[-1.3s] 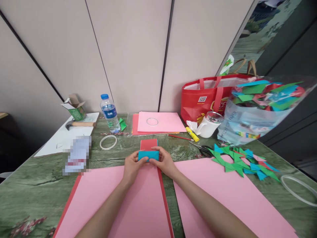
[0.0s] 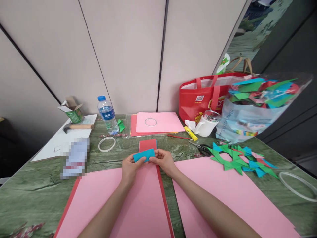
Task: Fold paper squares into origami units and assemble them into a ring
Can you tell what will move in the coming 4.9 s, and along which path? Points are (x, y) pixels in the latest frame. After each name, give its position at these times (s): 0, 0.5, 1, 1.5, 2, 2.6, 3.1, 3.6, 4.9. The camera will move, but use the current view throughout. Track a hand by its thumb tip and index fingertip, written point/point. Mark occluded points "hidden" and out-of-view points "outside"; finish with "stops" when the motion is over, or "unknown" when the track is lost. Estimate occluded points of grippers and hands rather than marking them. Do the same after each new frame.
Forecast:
right hand: (150, 159)/(152, 156) (151, 157)/(152, 157) (151, 158)/(151, 156) (150, 158)/(150, 158) (149, 163)/(150, 160) (151, 161)/(151, 158) (153, 158)/(154, 157) (152, 157)/(150, 153) (155, 154)/(153, 150)

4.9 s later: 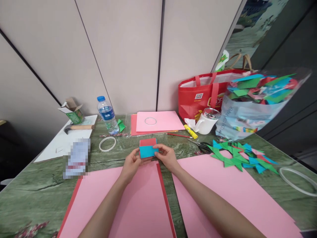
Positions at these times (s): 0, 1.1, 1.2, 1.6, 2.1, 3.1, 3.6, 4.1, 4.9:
left hand: (146, 156)/(146, 148) (149, 158)/(148, 154) (149, 158)/(148, 154) (150, 158)/(148, 155) (150, 159)/(148, 154) (147, 156)/(145, 152) (146, 156)/(141, 147) (145, 155)/(147, 153) (146, 155)/(147, 154)

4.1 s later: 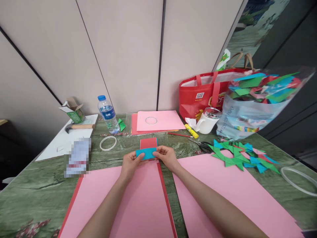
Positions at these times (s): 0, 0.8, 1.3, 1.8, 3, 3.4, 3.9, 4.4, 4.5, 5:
right hand: (154, 154)/(155, 152) (153, 154)/(156, 149) (154, 153)/(154, 147) (154, 153)/(154, 148) (151, 162)/(151, 150) (153, 159)/(151, 149) (154, 156)/(152, 147) (152, 157)/(152, 148) (152, 157)/(151, 149) (154, 152)/(154, 147)

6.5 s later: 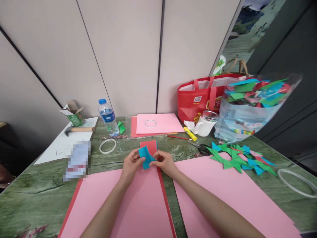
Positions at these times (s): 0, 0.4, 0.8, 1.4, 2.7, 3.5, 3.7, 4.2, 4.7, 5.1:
left hand: (145, 157)/(143, 149) (143, 155)/(141, 148) (143, 154)/(142, 149) (143, 155)/(142, 149) (149, 159)/(148, 154) (148, 158)/(149, 156) stops
right hand: (150, 162)/(155, 160) (155, 153)/(157, 152) (158, 155)/(152, 154) (150, 164)/(149, 157) (152, 158)/(152, 155) stops

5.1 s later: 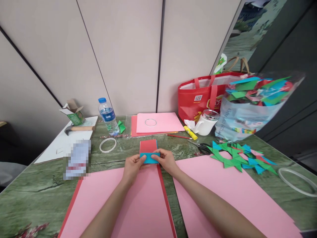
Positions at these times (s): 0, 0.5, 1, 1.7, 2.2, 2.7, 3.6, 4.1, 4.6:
left hand: (147, 157)/(150, 157) (148, 157)/(149, 157) (149, 159)/(151, 159) (151, 161)/(151, 160) (153, 165)/(150, 161) (153, 163)/(150, 155) (150, 161)/(152, 159) (148, 160)/(149, 156) (147, 158)/(147, 154)
right hand: (152, 156)/(153, 157) (152, 157)/(153, 156) (152, 157)/(151, 158) (152, 157)/(152, 160) (152, 157)/(151, 160) (152, 157)/(153, 160) (151, 164)/(150, 153) (152, 162)/(151, 157) (153, 160)/(152, 152)

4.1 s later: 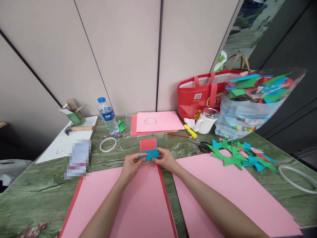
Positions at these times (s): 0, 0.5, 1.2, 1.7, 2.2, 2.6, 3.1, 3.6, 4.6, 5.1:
left hand: (148, 159)/(149, 155) (147, 157)/(147, 153) (148, 161)/(148, 155) (147, 162)/(148, 152) (148, 157)/(144, 148) (147, 155)/(143, 149) (148, 157)/(146, 152) (147, 156)/(143, 147) (149, 159)/(149, 154) (150, 159)/(143, 147)
right hand: (151, 161)/(151, 156) (153, 158)/(152, 151) (153, 155)/(153, 147) (153, 155)/(154, 148) (150, 160)/(155, 159) (149, 168)/(152, 158) (150, 163)/(151, 150) (150, 162)/(151, 149) (153, 158)/(152, 148) (150, 164)/(149, 154)

